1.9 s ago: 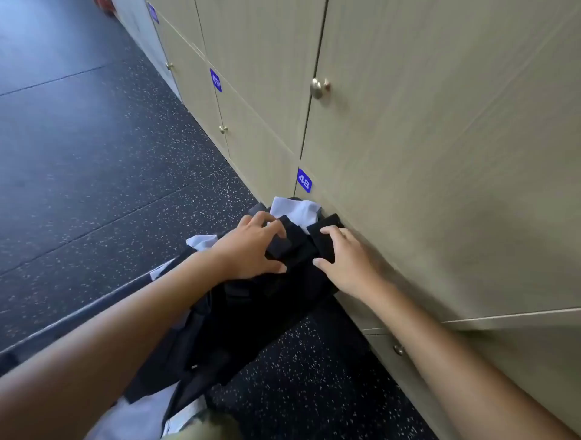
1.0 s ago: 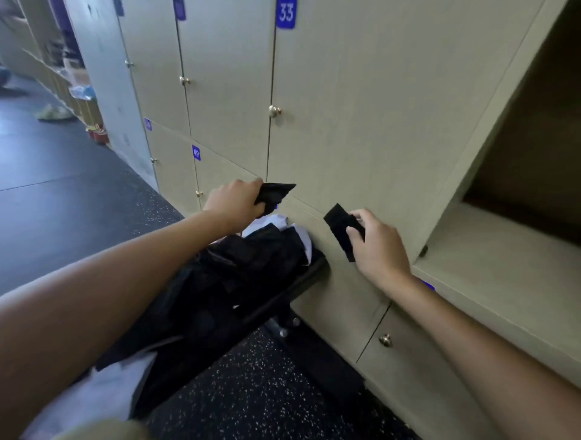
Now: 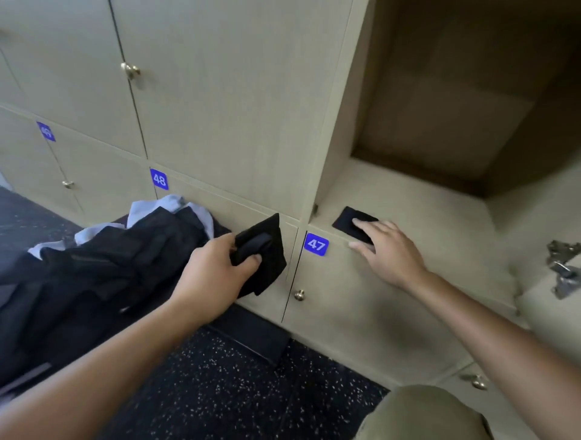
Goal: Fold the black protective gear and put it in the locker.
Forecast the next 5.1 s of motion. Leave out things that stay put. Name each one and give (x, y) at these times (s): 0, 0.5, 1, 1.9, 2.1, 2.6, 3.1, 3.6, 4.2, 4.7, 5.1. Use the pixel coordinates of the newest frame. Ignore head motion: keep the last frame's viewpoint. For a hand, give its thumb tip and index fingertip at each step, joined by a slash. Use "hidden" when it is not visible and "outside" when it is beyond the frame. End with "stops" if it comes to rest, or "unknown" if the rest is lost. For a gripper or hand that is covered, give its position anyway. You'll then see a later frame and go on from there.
black wrist wrap: (354, 223) (361, 229) (377, 228) (361, 199) (350, 191) stops
black wrist wrap: (269, 249) (298, 232) (309, 250) (291, 240) (293, 233) (291, 230) (308, 233) (380, 218) (372, 228) (387, 216) (386, 206)
black wrist wrap: (254, 257) (279, 244) (291, 257) (279, 245) (282, 237) (278, 234) (276, 248) (284, 257) (292, 260) (290, 259) (295, 262)
left hand: (257, 253)/(249, 259) (286, 233)/(279, 225) (299, 246)/(285, 243) (283, 236)/(277, 243) (284, 229)/(282, 237) (283, 225)/(283, 226) (283, 226)/(289, 230) (289, 236)/(291, 240) (298, 239)/(300, 241) (296, 237)/(298, 241) (301, 241)/(302, 246)
right hand: (353, 240)/(357, 220) (355, 252)/(367, 231) (375, 251)/(379, 246) (344, 217)/(357, 198) (332, 208)/(346, 194) (342, 193)/(353, 178) (314, 221)/(309, 227) (391, 222)/(391, 220) (367, 234)/(363, 232) (357, 231)/(375, 221) (349, 214)/(363, 202)

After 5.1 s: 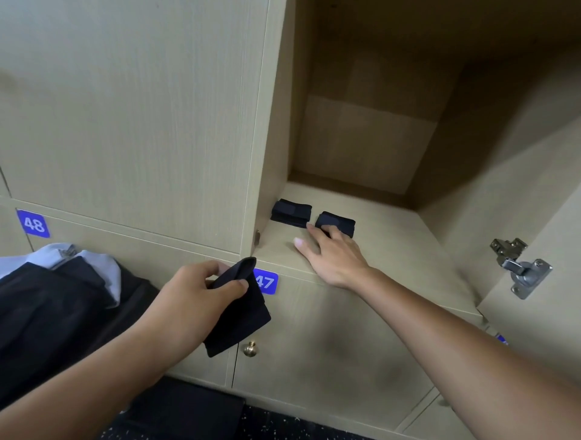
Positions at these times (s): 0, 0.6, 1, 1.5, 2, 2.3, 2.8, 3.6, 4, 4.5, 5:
black wrist wrap: (335, 224) (328, 214) stops
black wrist wrap: (237, 310) (231, 306) (234, 302) (230, 272) (291, 256) (328, 260) (338, 252) (370, 242) (376, 231) (366, 222) (364, 219)
left hand: (242, 280)/(244, 286) (238, 280)/(239, 287) (240, 274)/(243, 285) (225, 263)/(235, 257) (272, 295)/(266, 254) (258, 286)/(256, 277) (266, 294)/(263, 293) (269, 297)/(268, 304) (277, 310)/(274, 317) (264, 319)/(259, 325) (255, 318)/(249, 325)
right hand: (296, 238)/(309, 223) (291, 225)/(304, 217) (293, 224)/(312, 207) (274, 232)/(270, 248) (304, 249)/(311, 233) (344, 247)/(340, 236) (298, 262)/(303, 244) (337, 256)/(353, 256) (344, 246)/(363, 238) (335, 238)/(353, 227) (336, 235)/(354, 226)

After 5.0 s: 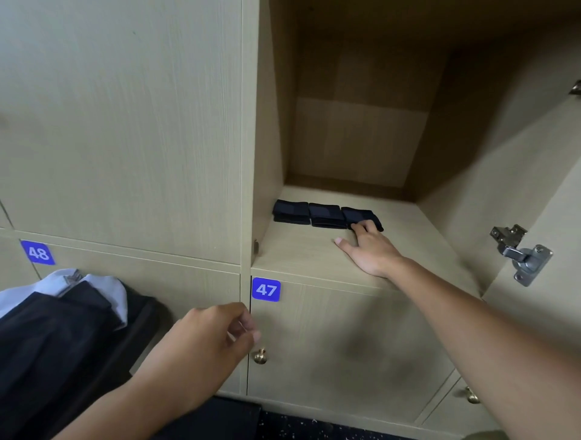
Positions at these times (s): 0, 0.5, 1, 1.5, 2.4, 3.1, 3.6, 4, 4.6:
black knee sleeve: hidden hidden hidden (38, 344) (49, 333) outside (5, 315) (115, 307) (150, 321)
left hand: (259, 329)/(253, 337) (253, 323)/(245, 330) (186, 302)/(179, 308) (28, 300)/(16, 300) (40, 319)/(31, 325) outside outside (29, 226)/(35, 254) (78, 263)/(77, 248)
right hand: (335, 236)/(353, 225) (339, 236)/(349, 220) (267, 249)/(277, 252) (168, 295)/(174, 283) (168, 308)/(172, 294) (81, 298)/(92, 285) (12, 313)/(39, 262) (121, 246)/(121, 259) (227, 340)/(213, 321)

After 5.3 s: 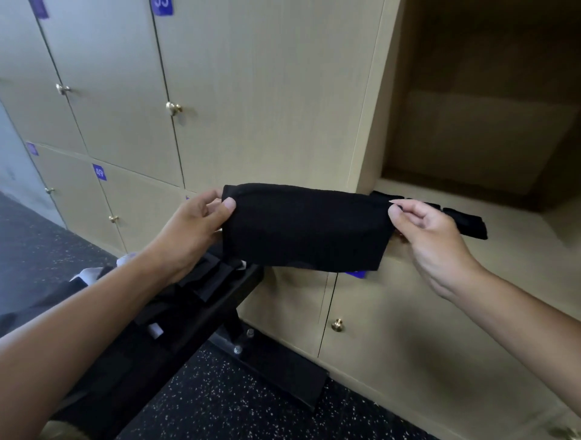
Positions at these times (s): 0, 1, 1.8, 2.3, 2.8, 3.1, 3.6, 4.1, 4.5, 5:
black knee sleeve: (305, 227) (343, 269) (324, 248) (374, 242) (433, 254) (461, 262) (465, 258) (554, 269) (551, 248) (540, 235)
left hand: (233, 202)/(245, 205) (325, 220)/(326, 231) (298, 197)/(286, 198) (355, 246)/(350, 208) (396, 262)/(388, 228) (382, 286)/(381, 272) (368, 309)/(366, 298) (373, 314)/(371, 305) (374, 319)/(372, 307) (365, 319)/(362, 309)
right hand: (391, 209)/(383, 205) (336, 205)/(322, 211) (344, 254)/(367, 223) (381, 263)/(384, 219) (443, 260)/(445, 231) (464, 269)/(472, 249) (429, 276)/(437, 255) (489, 268)/(519, 263) (497, 254)/(521, 243) (492, 240)/(513, 230)

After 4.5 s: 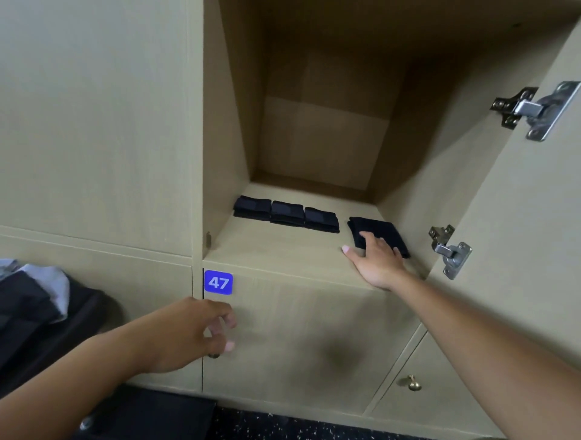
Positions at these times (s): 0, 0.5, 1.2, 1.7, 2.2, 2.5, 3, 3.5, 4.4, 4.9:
black knee sleeve: (378, 235) (371, 225) (366, 232) (288, 250) stops
black fabric sleeve: hidden hidden hidden hidden hidden hidden outside outside (108, 272) (98, 281)
black wrist wrap: hidden hidden hidden hidden hidden hidden outside outside (49, 276) (20, 278)
black wrist wrap: hidden hidden hidden hidden hidden hidden hidden outside (19, 283) outside
left hand: (236, 342)/(235, 328) (226, 346)/(224, 333) (194, 340)/(195, 325) (148, 339)/(150, 322) (40, 306)/(34, 295) (17, 348)/outside outside outside (71, 250)/(92, 247) (17, 229)/(52, 254)
right hand: (345, 245)/(362, 233) (342, 233)/(356, 222) (329, 236)/(334, 227) (244, 239)/(247, 234) (171, 290)/(172, 279) (156, 312)/(157, 301) (145, 318)/(148, 305) (142, 304)/(144, 291) (116, 257)/(140, 234) (101, 261)/(101, 253)

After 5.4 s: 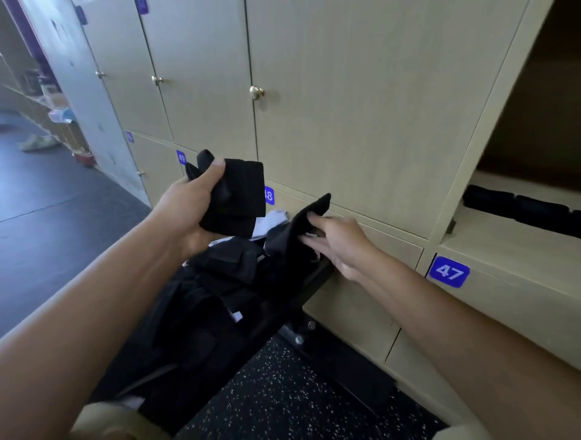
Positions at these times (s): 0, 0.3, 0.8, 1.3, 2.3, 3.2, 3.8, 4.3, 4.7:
black wrist wrap: (238, 191) (266, 203) (333, 219) (401, 207) (487, 255) (457, 251) (557, 216) (515, 187) (496, 189)
black wrist wrap: (218, 213) (244, 220) (291, 233) (360, 243) (394, 243) (386, 261) (406, 266) (398, 270) (393, 272)
left hand: (226, 158)/(233, 173) (258, 169)/(264, 189) (312, 189)/(316, 212) (377, 189)/(379, 221) (438, 207)/(416, 221) (420, 231)/(410, 239) (427, 235)/(412, 248) (420, 249)/(404, 261) (410, 253)/(399, 263)
right hand: (306, 214)/(304, 223) (311, 210)/(303, 217) (354, 214)/(349, 217) (427, 214)/(433, 215) (506, 241)/(518, 217) (472, 257)/(499, 242) (580, 218)/(579, 193) (526, 186)/(531, 177) (509, 187)/(515, 178)

